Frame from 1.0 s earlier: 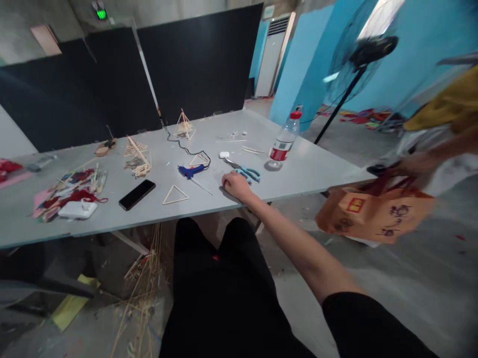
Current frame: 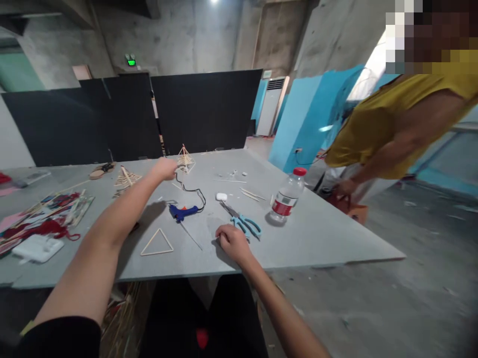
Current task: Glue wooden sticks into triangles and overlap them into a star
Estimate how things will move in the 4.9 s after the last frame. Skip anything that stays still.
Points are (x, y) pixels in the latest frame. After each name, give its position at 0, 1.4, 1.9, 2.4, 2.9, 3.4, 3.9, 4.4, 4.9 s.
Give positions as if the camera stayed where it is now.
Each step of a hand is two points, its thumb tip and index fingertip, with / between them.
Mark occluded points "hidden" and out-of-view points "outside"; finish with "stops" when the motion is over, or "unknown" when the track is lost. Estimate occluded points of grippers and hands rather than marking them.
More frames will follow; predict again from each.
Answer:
blue hot glue gun: (181, 212) (191, 211) (193, 202) stops
wooden stick triangle: (158, 245) (158, 245) (158, 245) (173, 226) stops
wooden stick triangle: (178, 173) hidden (156, 198) (161, 191) (174, 209) (175, 227) (173, 227) (174, 230) (171, 234)
right hand: (211, 238)/(212, 229) (199, 211)/(200, 203) (171, 242)/(168, 234) (177, 234)/(179, 235) (184, 223)/(187, 220) (187, 220)/(186, 212) (187, 222)/(188, 219) (188, 227)/(182, 225) (185, 229)/(179, 229)

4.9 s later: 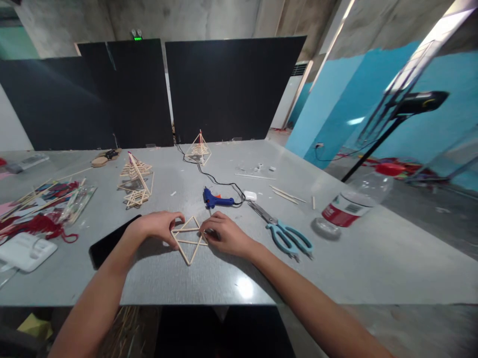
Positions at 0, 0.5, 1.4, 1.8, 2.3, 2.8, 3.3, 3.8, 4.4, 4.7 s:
wooden stick triangle: (188, 241) (192, 234) (196, 232) (195, 233) (195, 247) (195, 244) (195, 241) (198, 241) (197, 237) (197, 235)
left hand: (180, 245)/(183, 226) (181, 248)/(185, 225) (192, 258)/(198, 214) (191, 262)/(199, 217) (190, 265)/(200, 223) (172, 246)/(189, 217) (178, 236)/(193, 219) (181, 237)/(194, 219) (179, 235)/(194, 215) (179, 233)/(194, 214)
right hand: (207, 235)/(198, 235) (212, 233)/(207, 234) (214, 233)/(205, 230) (212, 234)/(205, 233) (214, 243)/(204, 239) (216, 235)/(208, 227) (218, 234)/(210, 227) (218, 234)/(211, 229) (218, 234)/(210, 224) (218, 234)/(210, 224)

